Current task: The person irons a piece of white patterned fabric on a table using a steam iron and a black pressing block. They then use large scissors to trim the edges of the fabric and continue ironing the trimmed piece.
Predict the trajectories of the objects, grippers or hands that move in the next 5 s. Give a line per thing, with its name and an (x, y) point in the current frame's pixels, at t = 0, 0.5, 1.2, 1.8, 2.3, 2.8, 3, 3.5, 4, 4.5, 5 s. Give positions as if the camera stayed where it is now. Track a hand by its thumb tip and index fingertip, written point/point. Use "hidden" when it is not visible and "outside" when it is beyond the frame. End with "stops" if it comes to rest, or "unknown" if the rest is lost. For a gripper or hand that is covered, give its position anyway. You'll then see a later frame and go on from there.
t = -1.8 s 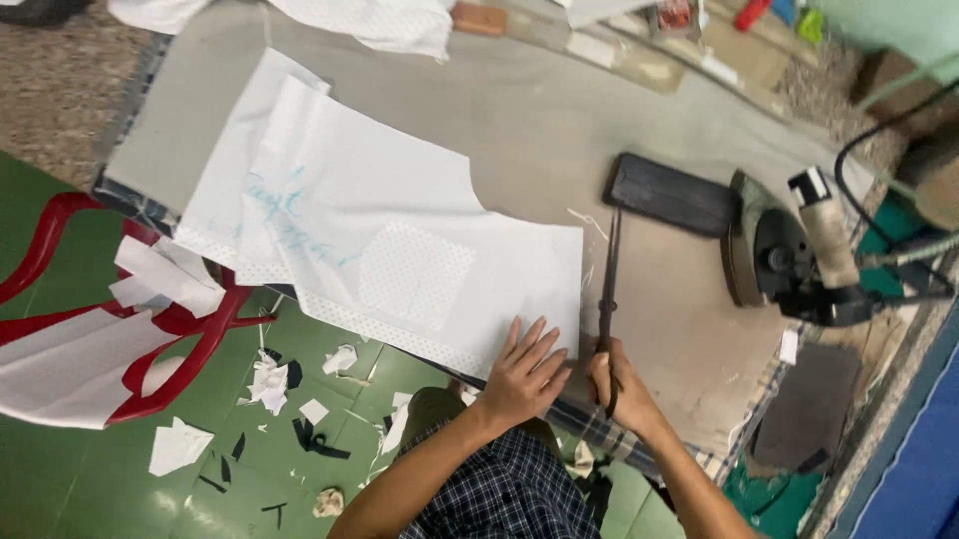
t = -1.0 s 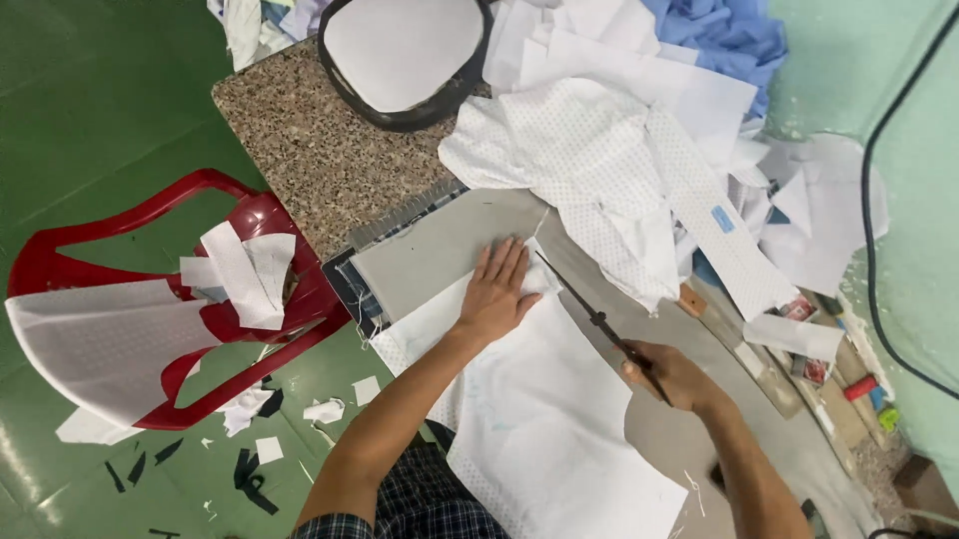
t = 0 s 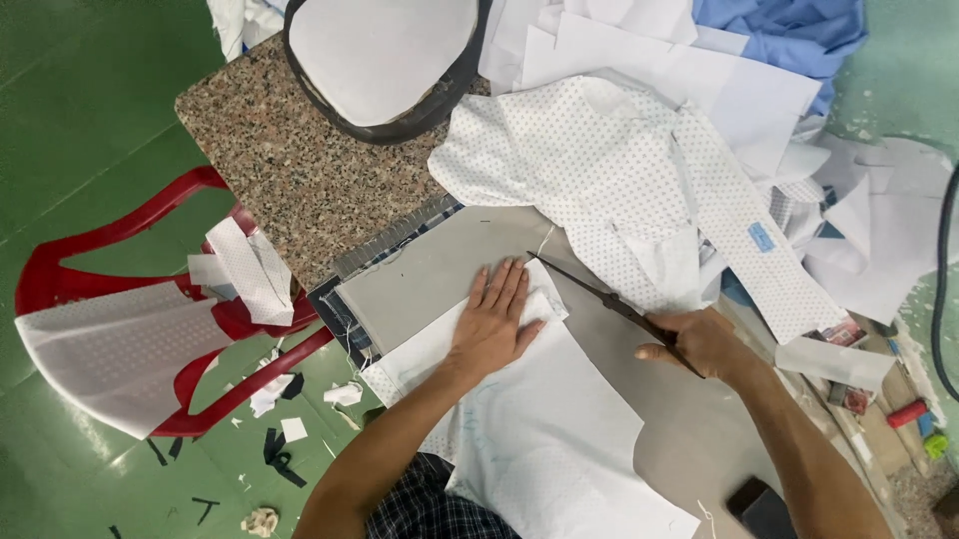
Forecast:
white patterned shirt panel: (536, 419) (536, 419) (536, 419) (534, 453) outside (603, 423) (545, 390) (557, 443) (572, 522) (571, 508) (531, 474)
large scissors: (617, 305) (748, 448) (816, 459) stops
black pressing block: (761, 512) (761, 512) outside outside stops
left hand: (544, 322)/(528, 272) (549, 327)/(532, 276) outside/(718, 534) (631, 475)/(653, 442) outside (450, 389)/(441, 375) (377, 411)/(346, 389) (546, 491)/(550, 450) (517, 452)/(514, 406) (479, 430)/(463, 382) (578, 505)/(600, 473)
right hand: (634, 351)/(644, 324) (713, 478)/(720, 469) (781, 531)/(799, 523) (648, 530)/(655, 523) outside outside outside outside outside outside (588, 522)/(629, 505)

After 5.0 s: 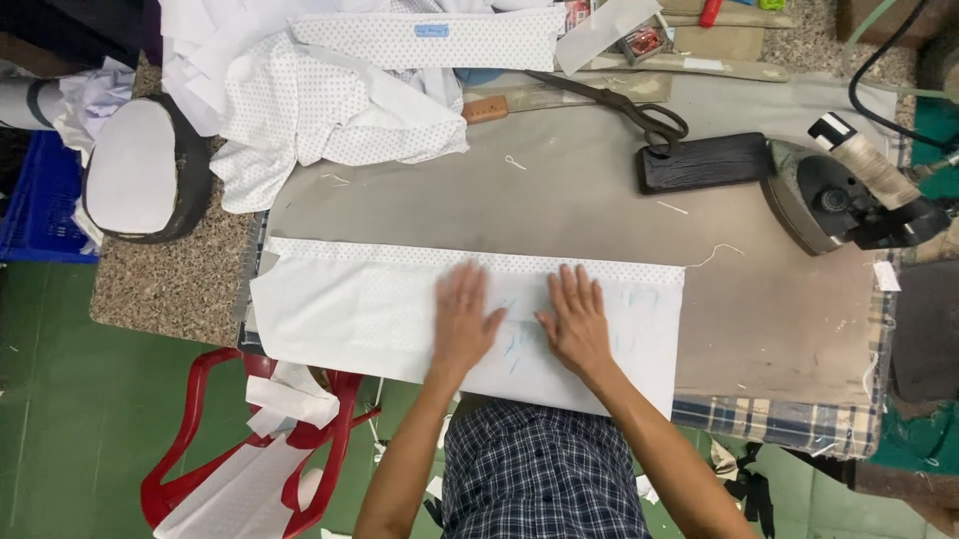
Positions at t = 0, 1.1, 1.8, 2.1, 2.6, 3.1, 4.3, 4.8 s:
white patterned shirt panel: (479, 322) (516, 329) (462, 323) (470, 322) stops
black pressing block: (703, 163) (703, 163) (703, 163) (703, 163) (718, 162) (700, 229) (326, 240) (307, 271)
steam iron: (842, 195) (842, 195) (842, 195) (842, 195) (834, 194) (830, 237) (483, 269) (479, 278)
left hand: (506, 305)/(488, 268) (412, 310)/(381, 283) (524, 313)/(514, 276) (555, 294)/(533, 257) (727, 221)/(713, 170) (690, 256)/(690, 212) (333, 267)/(330, 248) (354, 291)/(328, 271)
right hand: (537, 312)/(549, 272) (653, 352)/(679, 315) (626, 337)/(629, 304) (814, 290)/(849, 266) (875, 239)/(895, 192) (830, 205)/(865, 197) (443, 282)/(452, 253) (442, 287)/(459, 270)

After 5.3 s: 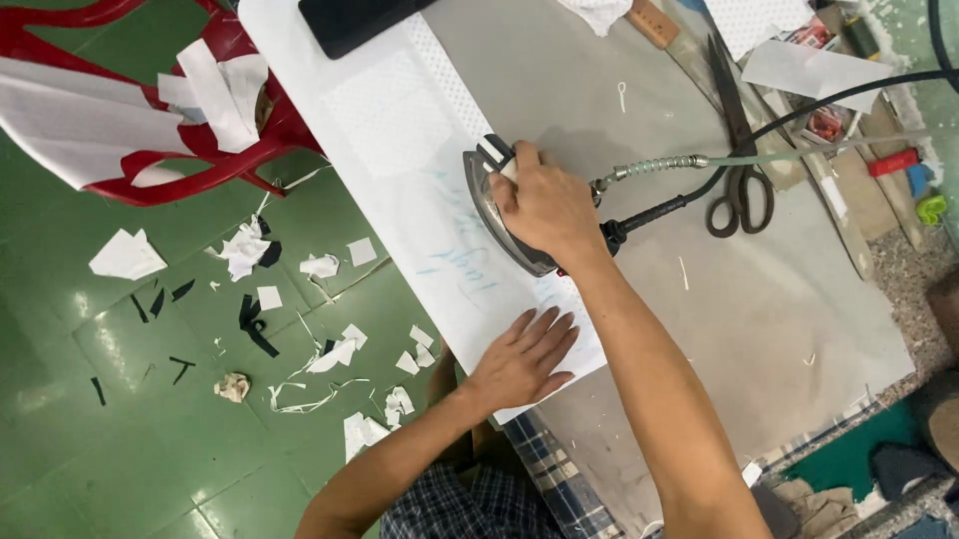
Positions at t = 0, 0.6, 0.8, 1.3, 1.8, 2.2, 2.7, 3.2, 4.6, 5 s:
steam iron: (521, 207) (527, 212) (533, 220) (548, 241) (549, 242) (549, 243) (549, 244) (546, 242) (603, 309) (611, 308)
left hand: (575, 374)/(580, 333) (607, 385)/(592, 325) (606, 383)/(593, 323) (615, 427)/(614, 372) (624, 391)/(600, 338) (625, 401)/(608, 350) (625, 402)/(615, 349) (625, 399)/(615, 350) (625, 466)/(627, 450) (737, 297)/(698, 290)
right hand: (500, 182)/(520, 158) (491, 185)/(528, 178) (500, 191)/(534, 192) (517, 209)/(551, 209) (523, 213)/(544, 216) (513, 217)/(543, 222) (519, 219)/(541, 188) (520, 212)/(543, 194) (569, 289)/(609, 290) (598, 270)/(622, 270)

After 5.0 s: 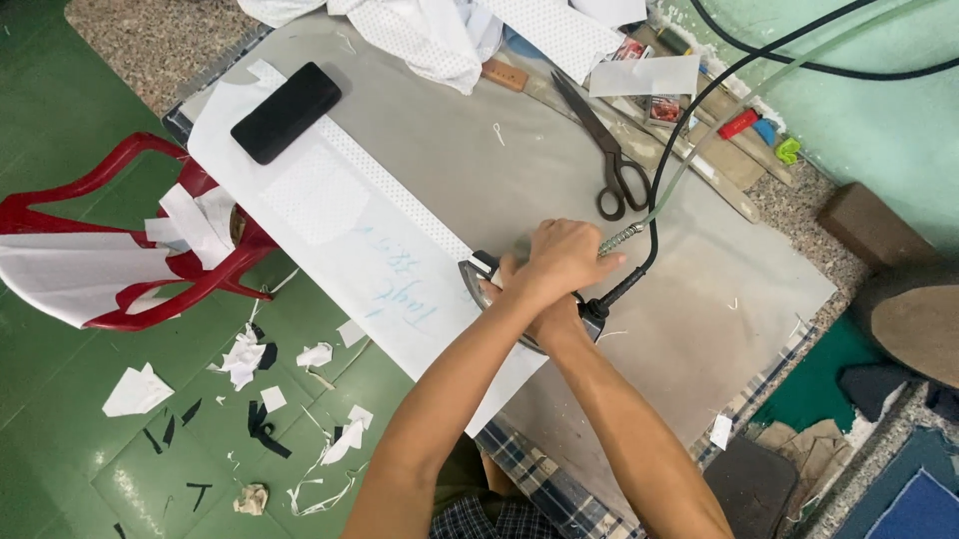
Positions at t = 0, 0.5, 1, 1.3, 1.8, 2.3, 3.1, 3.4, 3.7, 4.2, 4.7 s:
steam iron: (524, 299) (522, 301) (523, 305) (522, 305) (490, 265) (492, 264) (494, 266) (509, 291) (540, 336) (542, 340) (518, 335)
left hand: (616, 259)/(589, 264) (570, 243)/(550, 213) (531, 438)/(517, 384) (531, 440)/(517, 387) (574, 386)/(557, 347) (582, 387)/(559, 337) (578, 386)/(558, 353) (583, 407)/(573, 370) (537, 445)/(527, 405) (530, 470)/(522, 418) (452, 337)/(455, 287)
right hand: (491, 266)/(516, 263) (486, 293)/(503, 282) (491, 291)/(510, 281) (483, 289)/(515, 284) (455, 256)/(483, 239) (463, 251)/(478, 235) (459, 254)/(484, 245) (476, 272)/(502, 269) (511, 316)/(539, 317) (515, 317)/(544, 322) (509, 295)/(535, 313)

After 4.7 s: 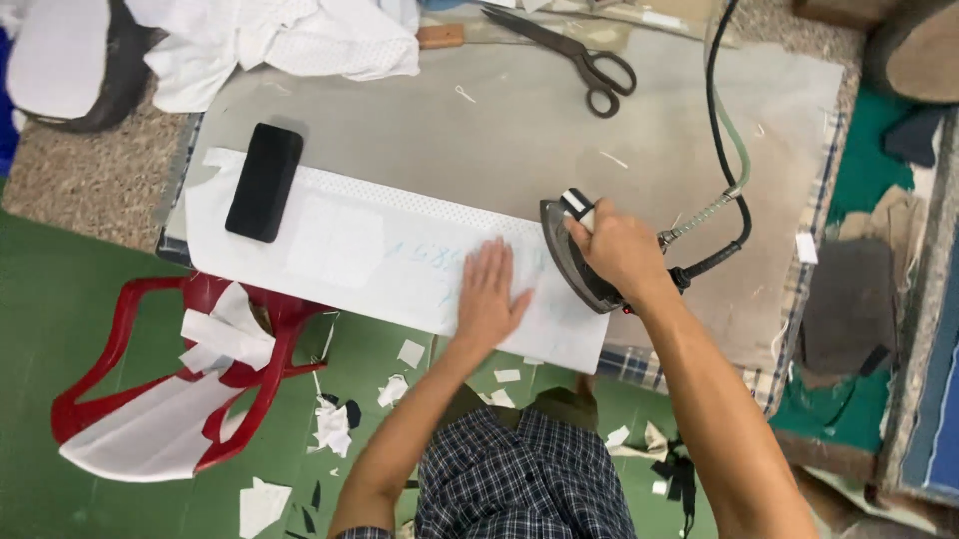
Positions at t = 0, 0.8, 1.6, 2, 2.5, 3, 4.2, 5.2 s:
black pressing block: (264, 183) (264, 183) (489, 238) (540, 233) (537, 229) (470, 200) (445, 192) (560, 242)
steam iron: (596, 255) (621, 280) (626, 281) (628, 275) (630, 266) (628, 273) (629, 281) (674, 292)
left hand: (534, 291)/(512, 247) (456, 238)/(440, 199) (462, 261)/(483, 228) (551, 220)/(560, 185) (605, 180)/(614, 138) (466, 231)/(487, 203) (449, 217)/(448, 182) (559, 276)/(559, 235)
right hand: (570, 224)/(599, 228) (632, 238)/(659, 264) (627, 247)/(662, 256) (633, 247)/(660, 267) (627, 245)/(653, 265) (630, 243)/(657, 261) (628, 241)/(662, 258) (653, 254)/(669, 267)

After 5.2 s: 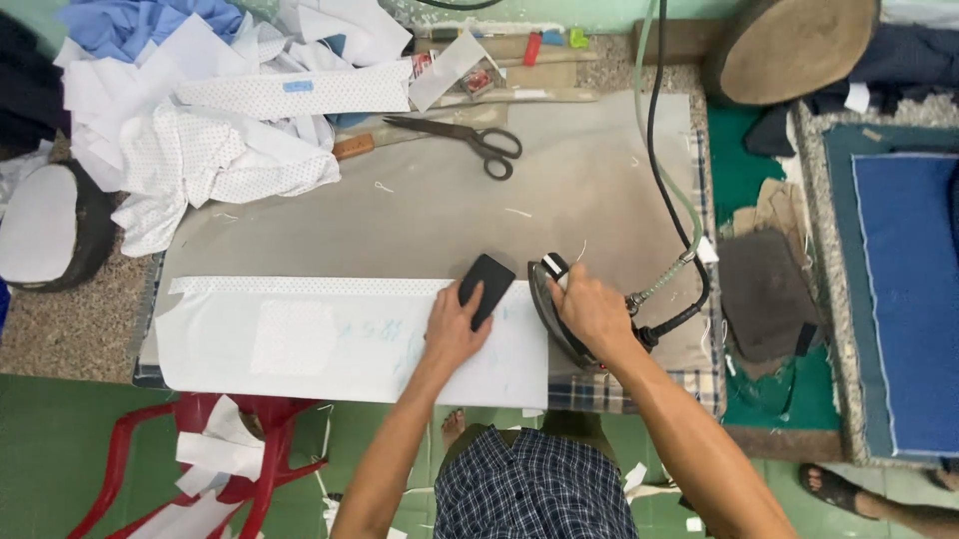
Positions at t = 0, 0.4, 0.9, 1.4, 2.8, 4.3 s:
large scissors: (468, 136) (468, 136) (468, 136) (460, 131) (615, 353) (467, 152)
black pressing block: (482, 290) (547, 273) (546, 272) (541, 271) (469, 250) (459, 251)
steam iron: (574, 311) (643, 223) (655, 210) stops
left hand: (491, 320)/(482, 284) (569, 292)/(546, 272) (569, 292)/(545, 269) (565, 289)/(542, 266) (486, 268)/(468, 244) (480, 273)/(462, 248)
right hand: (552, 283)/(574, 291) (630, 187)/(657, 179) (577, 234)/(571, 202) (499, 172)/(477, 137) (634, 404)/(628, 398) (495, 190)/(490, 162)

